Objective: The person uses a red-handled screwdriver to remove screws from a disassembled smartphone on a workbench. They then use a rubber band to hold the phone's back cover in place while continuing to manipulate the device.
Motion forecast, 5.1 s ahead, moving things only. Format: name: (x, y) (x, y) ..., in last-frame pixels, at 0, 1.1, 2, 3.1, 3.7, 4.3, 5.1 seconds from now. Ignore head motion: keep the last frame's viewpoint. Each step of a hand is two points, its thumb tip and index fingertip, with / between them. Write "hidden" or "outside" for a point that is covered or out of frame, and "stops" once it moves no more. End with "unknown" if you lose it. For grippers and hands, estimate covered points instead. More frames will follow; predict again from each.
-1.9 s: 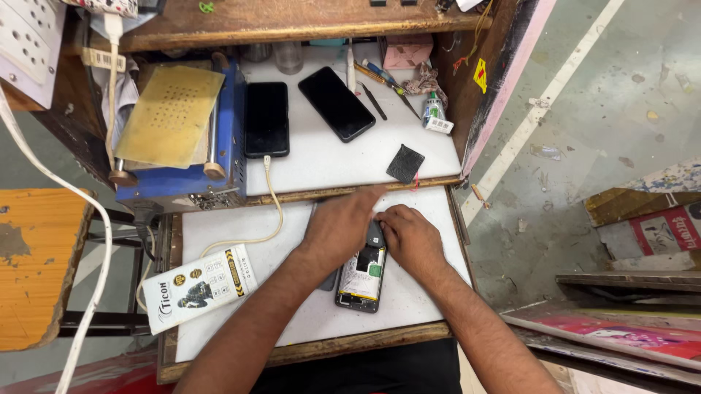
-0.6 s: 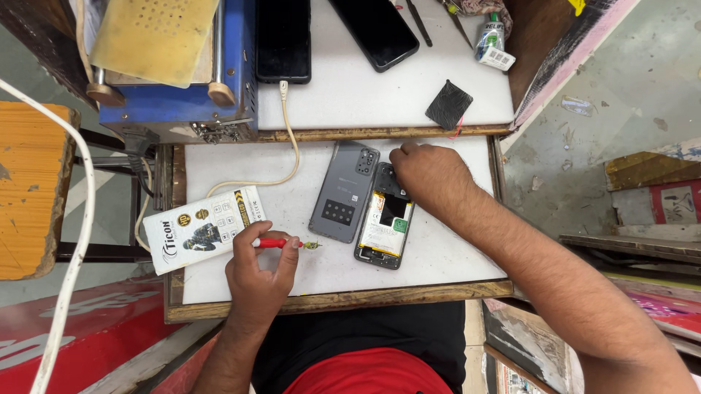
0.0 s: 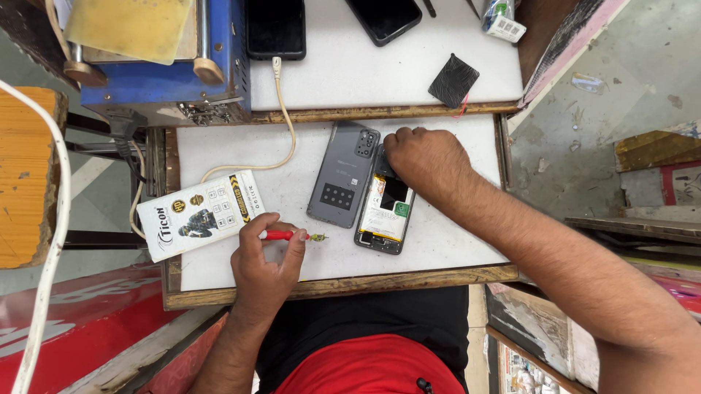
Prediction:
red-handled screwdriver: (288, 235) (291, 237) (411, 145) hidden hidden (405, 162) (406, 148)
left hand: (302, 233)/(275, 216) (301, 235)/(272, 219) (418, 153)/(418, 116) (434, 158)/(424, 131) (436, 154)/(440, 124) (426, 164)/(462, 138) (420, 151)/(410, 117)
right hand: (407, 158)/(406, 149) (353, 183)/(348, 172) (421, 182)/(426, 159) (422, 183)/(427, 161) (424, 183)/(429, 158) (424, 181)/(429, 158) (420, 179)/(423, 159)

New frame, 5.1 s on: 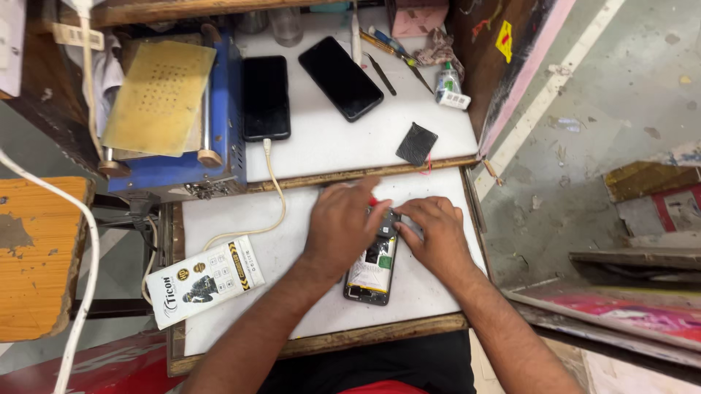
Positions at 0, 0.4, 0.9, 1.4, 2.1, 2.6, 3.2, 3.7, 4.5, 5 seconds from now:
red-handled screwdriver: (376, 204) (284, 242) (297, 257) (266, 262) (334, 268) (351, 254) (391, 200) hidden hidden hidden
left hand: (389, 206)/(375, 178) (295, 240)/(272, 225) (301, 258)/(293, 251) (272, 266)/(270, 246) (345, 276)/(332, 250) (367, 261)/(353, 235) (402, 209)/(395, 181) (409, 212)/(415, 187) (405, 226)/(426, 194) (413, 210)/(417, 184)
right hand: (398, 229)/(398, 211) (395, 222)/(400, 215) (392, 218)/(395, 207) (337, 237)/(334, 226) (377, 314)/(382, 266) (375, 312)/(378, 269) stops

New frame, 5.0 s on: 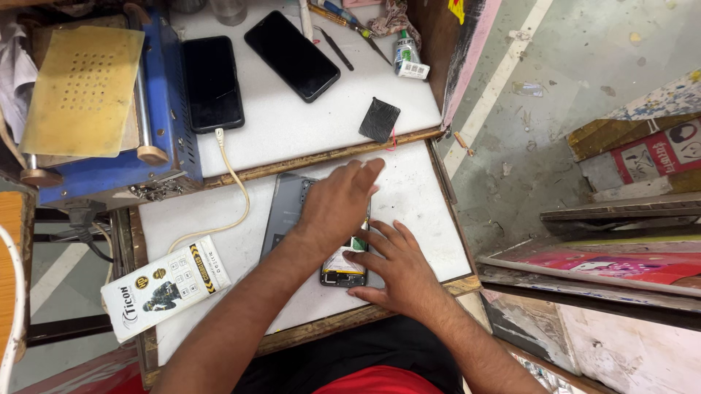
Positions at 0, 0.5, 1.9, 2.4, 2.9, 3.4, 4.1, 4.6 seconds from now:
red-handled screwdriver: hidden hidden hidden (299, 199) (322, 288) (327, 289) (326, 288) (283, 281)
left hand: (377, 189)/(377, 162) (379, 189)/(368, 162) (371, 186)/(377, 157) (314, 200)/(293, 174) (332, 300)/(317, 272) (336, 304)/(320, 271) (338, 300)/(316, 272) (299, 280)/(278, 264)
right hand: (352, 296)/(348, 256) (374, 238)/(376, 222) (376, 207)/(375, 195) (370, 206)/(372, 198) (373, 204)/(373, 199) (360, 205)/(364, 190) (349, 212)/(347, 204) (348, 305)/(339, 267)

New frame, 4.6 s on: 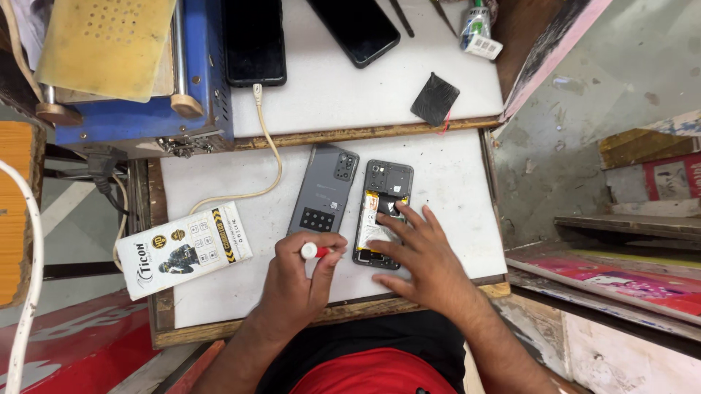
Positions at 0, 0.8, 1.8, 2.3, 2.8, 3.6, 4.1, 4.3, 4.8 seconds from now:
red-handled screwdriver: (321, 252) hidden hidden hidden hidden hidden hidden (333, 252) (279, 268)
left hand: (337, 252)/(318, 234) (353, 267)/(362, 257) (356, 267)/(367, 256) (358, 259)/(358, 238) (364, 250)/(351, 237) (368, 245)/(353, 233) (358, 258)/(363, 243) (352, 253)/(331, 232) (298, 266)/(270, 248)
right hand: (377, 282)/(372, 243) (375, 274)/(373, 239) (376, 274)/(374, 241) (379, 269)/(373, 240) (367, 261)/(364, 244) (364, 261)/(363, 242) (361, 265)/(358, 245) (362, 261)/(357, 240) (365, 258)/(361, 250)

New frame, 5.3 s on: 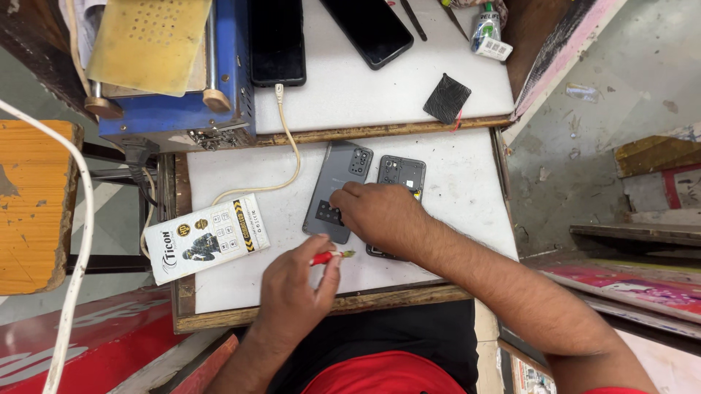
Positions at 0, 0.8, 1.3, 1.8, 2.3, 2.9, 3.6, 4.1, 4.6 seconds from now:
left hand: (336, 259)/(321, 237) (376, 264)/(387, 241) (370, 262)/(376, 243) (365, 264)/(374, 247) (370, 259)/(379, 243) (374, 273)/(383, 264) (373, 251)/(371, 241) (372, 251)/(369, 234) (385, 269)/(393, 257)
right hand: (344, 213)/(340, 199) (397, 253)/(394, 226) (402, 247)/(392, 221) (401, 248)/(389, 222) (403, 247)/(390, 220) (403, 249)/(389, 224) (398, 247)/(386, 223) (395, 251)/(384, 234) (396, 255)/(386, 238)

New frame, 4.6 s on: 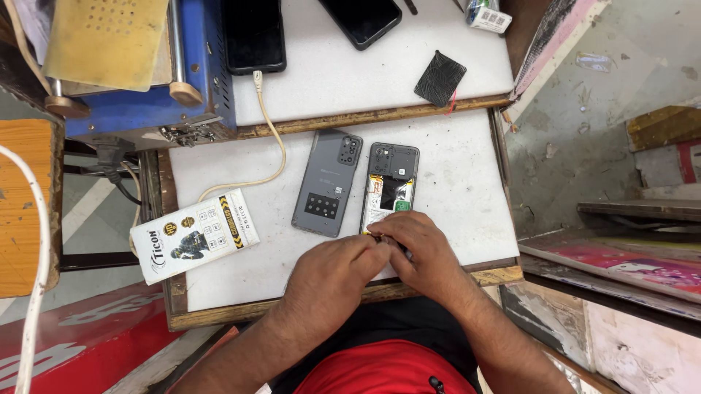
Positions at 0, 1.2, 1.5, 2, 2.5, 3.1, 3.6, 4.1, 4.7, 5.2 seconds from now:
red-handled screwdriver: hidden hidden hidden hidden hidden (305, 243) (227, 247) (292, 241) (325, 248) (354, 248)
left hand: (373, 264)/(380, 252) (358, 259)/(373, 251) (359, 251)/(368, 243) (363, 270)/(377, 262) (353, 253)/(365, 237) (318, 240)/(298, 229) (238, 241)/(228, 225) (307, 239)/(290, 210) (341, 251)/(331, 225) (365, 257)/(353, 232)
right hand: (388, 247)/(376, 230) (380, 249)/(374, 234) (378, 249)/(371, 236) (377, 253)/(372, 234) (376, 250)/(367, 232) (374, 254)/(369, 249) (380, 244)/(367, 232) (342, 201)/(329, 190) (543, 185)/(523, 213) (494, 233)/(483, 237)

